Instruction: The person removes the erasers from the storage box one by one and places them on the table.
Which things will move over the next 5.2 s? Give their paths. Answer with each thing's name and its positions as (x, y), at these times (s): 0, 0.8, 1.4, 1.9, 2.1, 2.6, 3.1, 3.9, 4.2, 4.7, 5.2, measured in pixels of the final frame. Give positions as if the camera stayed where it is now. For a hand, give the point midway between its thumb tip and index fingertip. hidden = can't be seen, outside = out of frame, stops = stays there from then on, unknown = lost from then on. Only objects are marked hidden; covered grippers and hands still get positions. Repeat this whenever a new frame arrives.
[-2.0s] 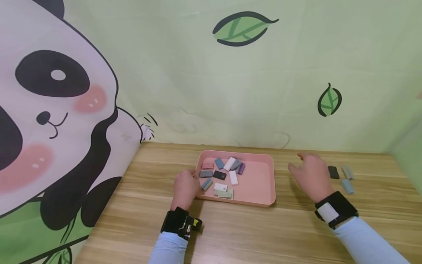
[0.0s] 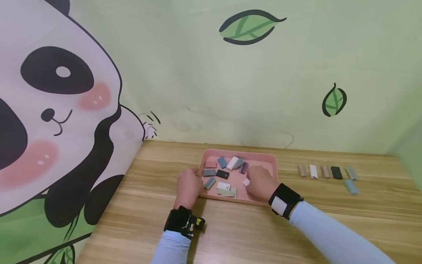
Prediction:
white eraser: (247, 182) (288, 165) (333, 178) (337, 180) (337, 181) (336, 181) (337, 182) stops
right hand: (241, 179) (280, 163) (321, 177) (325, 182) (325, 183) (323, 179) (268, 156) (222, 162) (225, 164) (227, 164) (230, 163)

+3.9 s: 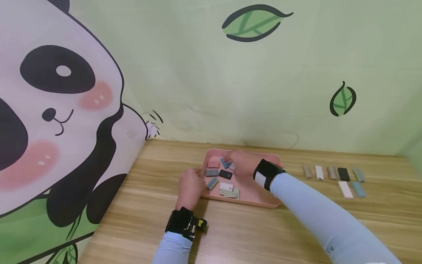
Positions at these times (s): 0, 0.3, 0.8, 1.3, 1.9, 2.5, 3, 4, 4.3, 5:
white eraser: (233, 166) (233, 166) (236, 167) (238, 165) (260, 155) (313, 153) (332, 169) (330, 182) (330, 183) (330, 187)
right hand: (225, 163) (228, 164) (230, 165) (232, 164) (251, 154) (297, 151) (317, 169) (316, 182) (317, 183) (265, 161)

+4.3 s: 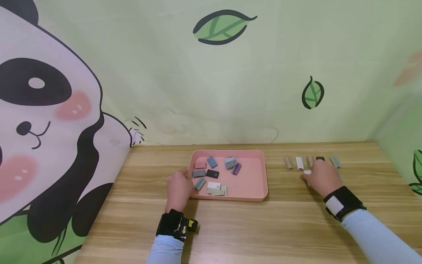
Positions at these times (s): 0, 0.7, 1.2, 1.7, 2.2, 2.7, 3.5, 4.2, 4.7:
gray-blue eraser: (231, 164) (231, 164) (231, 164) (229, 165) (227, 166) (226, 169) (231, 163) (279, 139) (292, 143)
right hand: (297, 174) (247, 157) (220, 162) (223, 165) (221, 163) (223, 167) (225, 164) (268, 139) (281, 143)

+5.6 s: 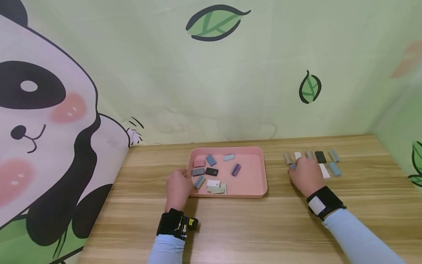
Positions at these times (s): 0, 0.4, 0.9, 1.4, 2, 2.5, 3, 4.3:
right hand: (284, 168) (283, 168) (248, 157) (225, 166) (226, 170) (226, 175) (229, 172) (276, 164)

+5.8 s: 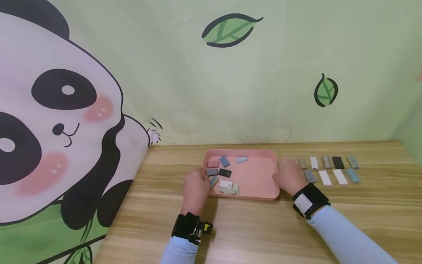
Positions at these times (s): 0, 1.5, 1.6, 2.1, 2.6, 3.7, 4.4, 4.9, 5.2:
black eraser: (225, 173) (231, 174) (230, 172) (192, 159) (192, 167) hidden (193, 173) stops
left hand: (205, 170) (228, 169) (227, 169) (194, 156) (193, 167) (200, 156) (224, 177) (230, 179) (232, 181)

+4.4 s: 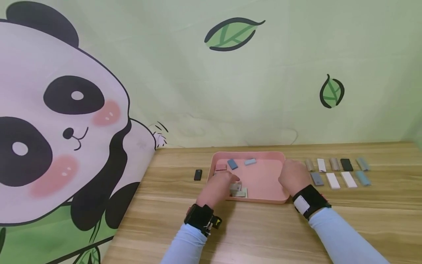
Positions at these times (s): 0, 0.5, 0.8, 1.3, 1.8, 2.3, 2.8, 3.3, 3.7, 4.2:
white eraser with small mark: (236, 186) (238, 187) (239, 186) (238, 185) (213, 162) (184, 164) (188, 170) (189, 171) (188, 172) (186, 174)
left hand: (229, 179) (236, 182) (237, 183) (234, 182) (213, 159) (185, 161) (188, 166) (188, 167) (199, 157) (236, 177)

